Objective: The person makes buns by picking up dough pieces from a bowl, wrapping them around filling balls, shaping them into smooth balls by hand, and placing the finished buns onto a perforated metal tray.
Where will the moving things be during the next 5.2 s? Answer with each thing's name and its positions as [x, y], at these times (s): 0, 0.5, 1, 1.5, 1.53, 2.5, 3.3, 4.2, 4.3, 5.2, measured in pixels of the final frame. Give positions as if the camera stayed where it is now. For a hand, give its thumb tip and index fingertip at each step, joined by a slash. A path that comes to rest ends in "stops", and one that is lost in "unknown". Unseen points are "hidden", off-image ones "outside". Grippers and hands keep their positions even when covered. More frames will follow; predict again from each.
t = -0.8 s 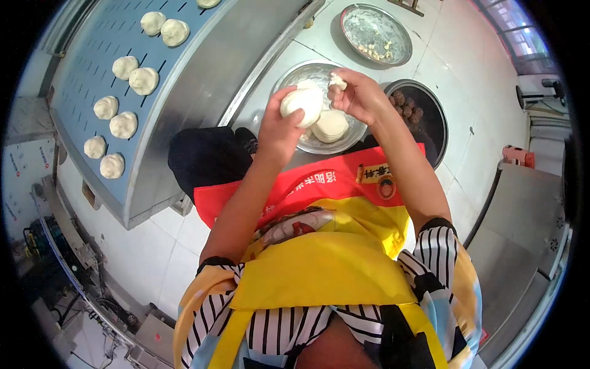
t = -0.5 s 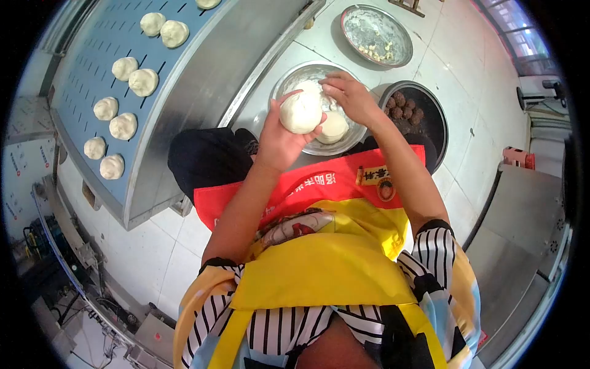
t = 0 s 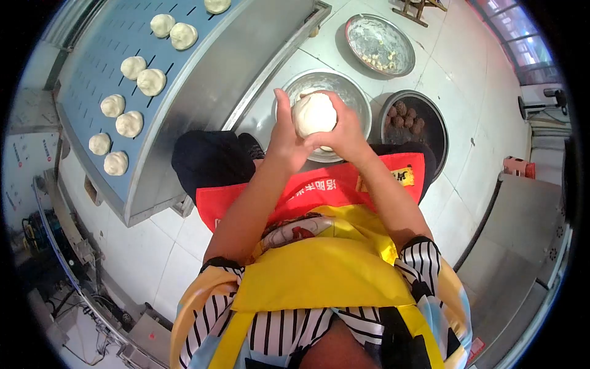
round white dough bun: [314, 114] [311, 121] [310, 112] [305, 116] [305, 115] [302, 129] [270, 113] outside outside [186, 3]
left hand: [275, 89]/[317, 97] [282, 87]/[321, 96] [279, 86]/[318, 96] [272, 91]/[313, 97] [271, 91]/[313, 96] [269, 101]/[309, 101] [241, 103]/[278, 94] [181, 60]/[170, 62] [188, 77]/[168, 85] [186, 84]/[164, 100]
right hand: [303, 145]/[310, 96] [298, 145]/[308, 98] [290, 134]/[304, 97] [288, 141]/[295, 101] [286, 138]/[295, 99] [282, 153]/[287, 95] [255, 143]/[255, 89] [213, 12]/outside outside [193, 4]/[178, 5]

